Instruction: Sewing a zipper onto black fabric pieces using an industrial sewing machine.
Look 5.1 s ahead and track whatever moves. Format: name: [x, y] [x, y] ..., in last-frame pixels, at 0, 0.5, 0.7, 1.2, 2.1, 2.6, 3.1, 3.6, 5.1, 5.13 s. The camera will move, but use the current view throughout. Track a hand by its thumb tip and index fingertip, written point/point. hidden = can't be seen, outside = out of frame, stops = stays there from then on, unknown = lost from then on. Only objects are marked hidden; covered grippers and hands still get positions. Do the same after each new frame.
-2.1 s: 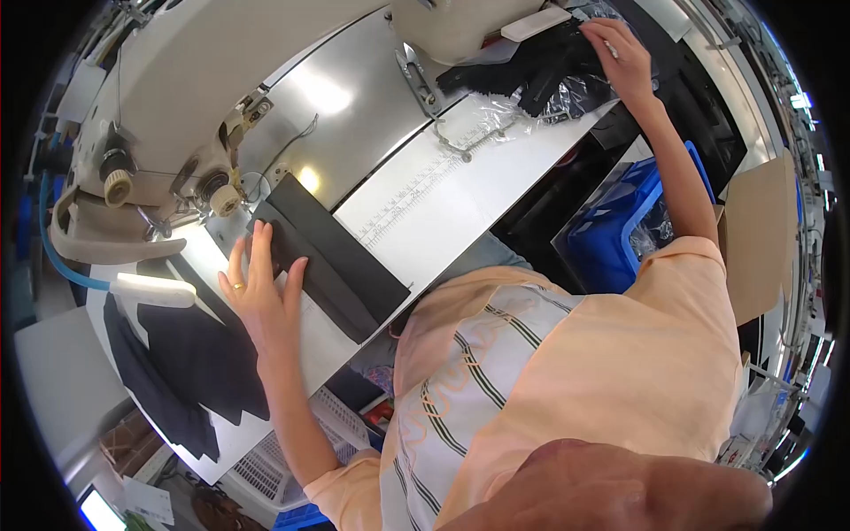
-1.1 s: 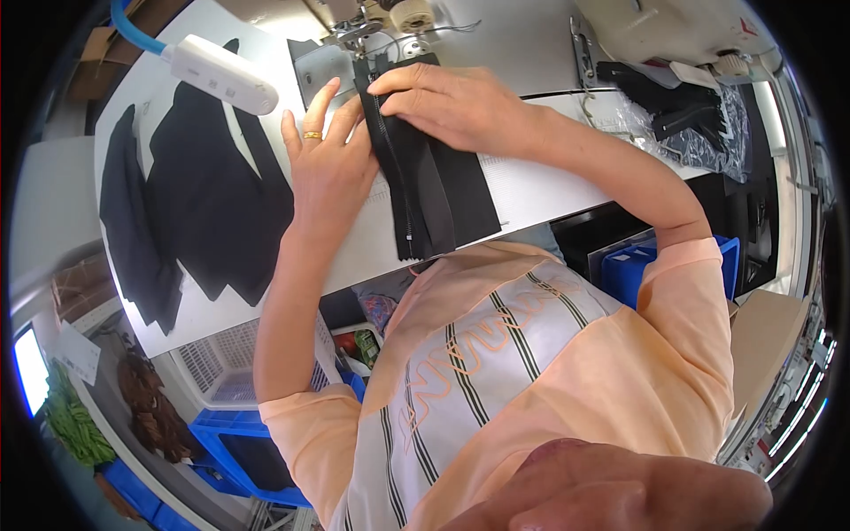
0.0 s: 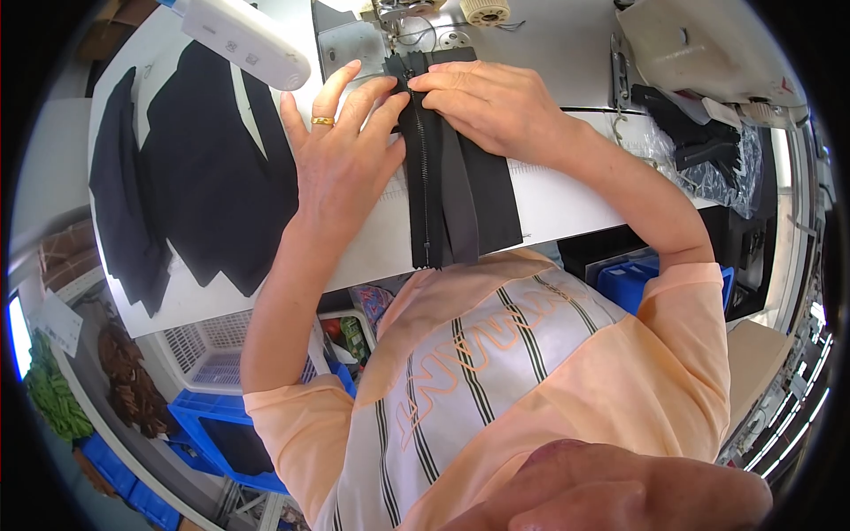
black zipper: [422, 162] [419, 160] [422, 159] [437, 165] [439, 165] [438, 162] [437, 157] [443, 160] [491, 158] [493, 158]
rectangular black fabric strip: [475, 179] [466, 147] [465, 147] [476, 149] [483, 170] [483, 175] [484, 176] [484, 167] [528, 170] [528, 172]
black fabric panel with slit: [215, 173] [215, 173] [215, 173] [215, 173] [215, 173] [215, 173] [215, 173] [208, 166] [56, 173] hidden
left hand: [388, 134]/[398, 104] [374, 104]/[392, 88] [375, 99]/[395, 81] [399, 110]/[392, 89] [432, 172]/[404, 92] [434, 172]/[401, 92] [433, 165]/[402, 96] [279, 219]/[267, 188] unknown
right hand: [447, 107]/[432, 98] [442, 263]/[428, 252] [458, 268]/[443, 252] [476, 258]/[468, 247] [436, 99]/[420, 73] [443, 125]/[432, 95] [440, 129]/[430, 95] [446, 124]/[428, 91] [506, 125]/[498, 94] [506, 125]/[499, 94]

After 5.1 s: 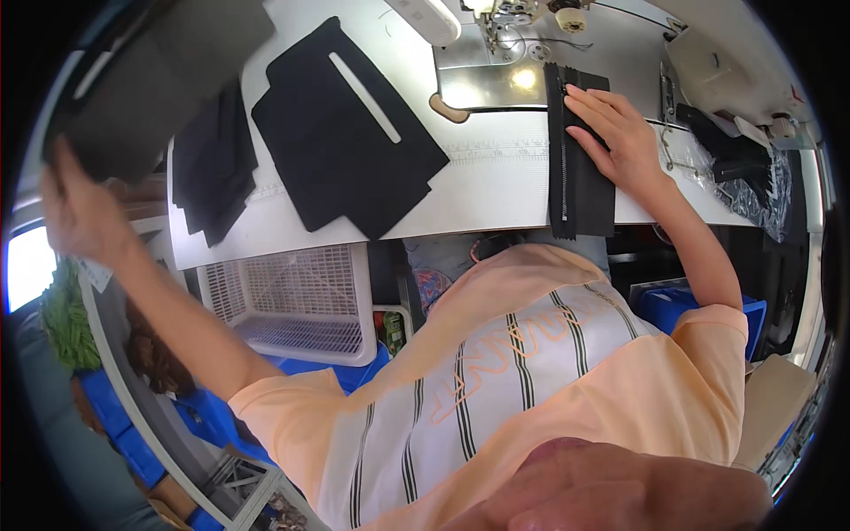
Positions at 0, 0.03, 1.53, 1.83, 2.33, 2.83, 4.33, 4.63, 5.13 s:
black zipper: [562, 153] [563, 153] [558, 150] [560, 152] [561, 155] [589, 160] [526, 149] stops
rectangular black fabric strip: [591, 166] [591, 168] [587, 165] [589, 167] [590, 170] [616, 178] [576, 183] stops
black fabric panel with slit: [159, 80] [128, 91] [215, 133] stops
black fabric panel with slit: [345, 135] [345, 135] [335, 131] [366, 136] [413, 162] [477, 149] [482, 163] stops
left hand: [69, 140]/[80, 133] [61, 151]/[66, 138] [402, 167]/[404, 136] [424, 197]/[427, 183] [437, 258]/[458, 230] [500, 238]/[526, 210] [503, 260]/[526, 225] [516, 264]/[525, 227] [512, 264]/[522, 227]
right hand: [575, 127]/[571, 100] [575, 127]/[571, 100] [570, 125]/[567, 97] [571, 127]/[568, 99] [575, 131]/[572, 102] [603, 136]/[604, 109] [553, 130]/[544, 101] stops

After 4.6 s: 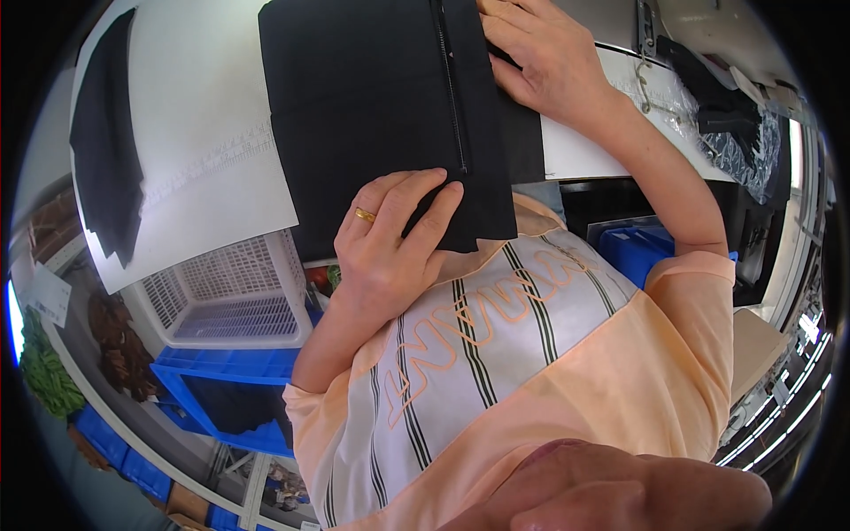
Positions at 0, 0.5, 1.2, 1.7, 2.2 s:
left hand: [444, 234]/[452, 188] [439, 232]/[448, 187] [435, 111]/[433, 70] [419, 38]/[425, 9] [438, 57]/[427, 15]

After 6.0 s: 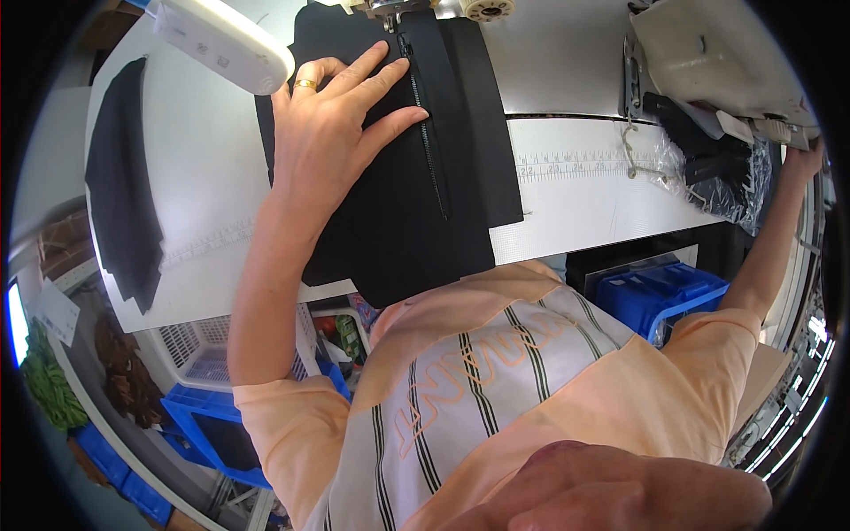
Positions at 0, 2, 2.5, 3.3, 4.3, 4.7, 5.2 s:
rectangular black fabric strip: [491, 133] [485, 132] [494, 139] [488, 132] [495, 151] [499, 150] [493, 143]

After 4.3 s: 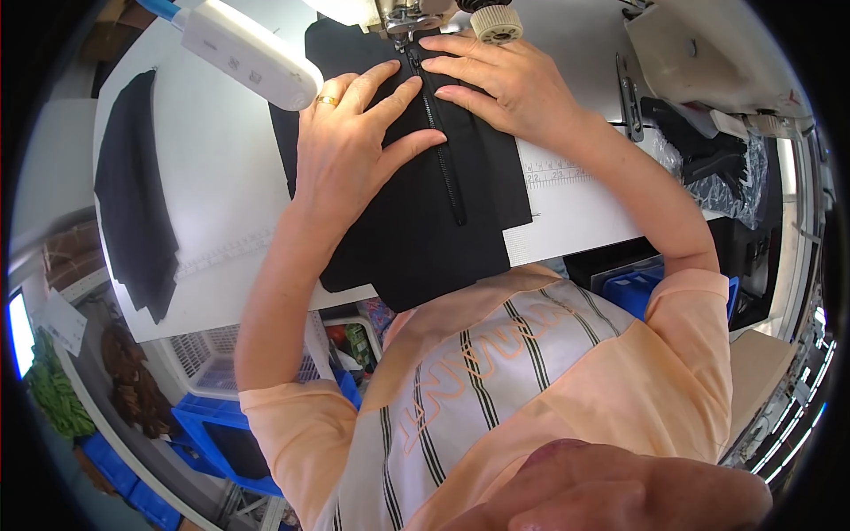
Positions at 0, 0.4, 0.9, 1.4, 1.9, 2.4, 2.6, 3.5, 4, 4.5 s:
black zipper: [441, 143] [442, 141] [436, 132] [435, 128] [431, 125] [432, 127] [431, 121] [429, 110] [433, 130] [431, 128]
rectangular black fabric strip: [505, 159] [508, 159] [502, 152] [502, 146] [502, 148] [501, 150] [502, 148] [491, 120] [489, 151] [487, 124]
black fabric panel with slit: [394, 170] [394, 166] [391, 160] [390, 163] [388, 160] [388, 162] [388, 157] [381, 147] [366, 134] [360, 132]
left hand: [429, 134]/[413, 82] [434, 139]/[413, 83] [428, 124]/[408, 71] [425, 122]/[412, 77] [423, 118]/[409, 78] [425, 118]/[410, 78] [425, 117]/[409, 75] [446, 229]/[430, 147] [405, 182]/[399, 152] [410, 160]/[391, 145]
right hand: [443, 93]/[434, 63] [444, 93]/[435, 60] [440, 85]/[431, 53] [432, 60]/[432, 43] [435, 43]/[436, 28] [451, 68]/[426, 46] [454, 66]/[426, 45] [513, 219]/[486, 205] [498, 222]/[498, 212] [464, 202]/[452, 194]

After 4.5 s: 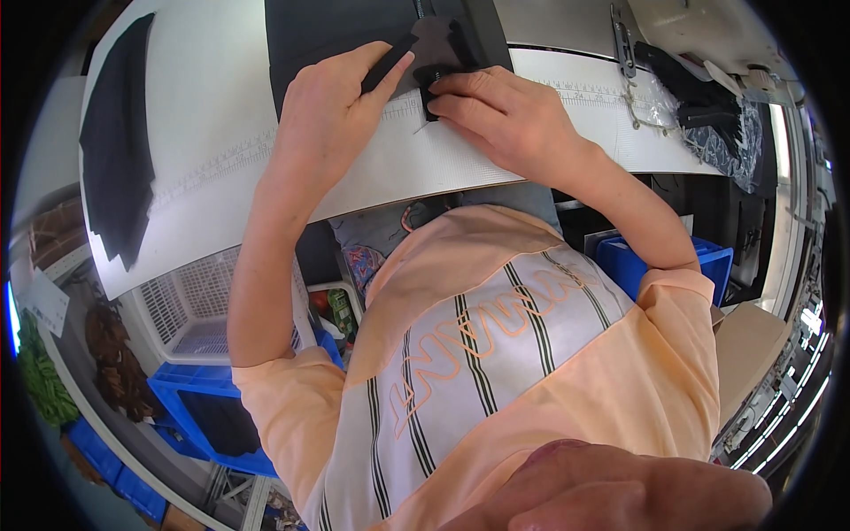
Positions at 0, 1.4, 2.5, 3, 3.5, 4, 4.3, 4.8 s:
black zipper: [428, 40] [430, 37] [424, 31] [425, 34] [423, 23] [419, 7] outside outside
rectangular black fabric strip: [485, 40] [495, 52] [486, 23] [488, 22] [484, 15] [479, 2] outside outside
black fabric panel with slit: [356, 37] [377, 62] [374, 61] [374, 62] [373, 55] [374, 37] [375, 21] [368, 3]
left hand: [406, 62]/[386, 55] [412, 164]/[429, 121] [418, 102]/[412, 46] [408, 87]/[405, 40] [406, 80]/[402, 37] [404, 52]/[394, 13] [395, 29]/outside [405, 33]/outside
right hand: [459, 118]/[447, 106] [458, 182]/[459, 162] [470, 137]/[446, 106] [473, 140]/[447, 107] [470, 130]/[447, 99] [463, 103]/[440, 70] [456, 78]/[433, 48] [446, 43]/[427, 14]

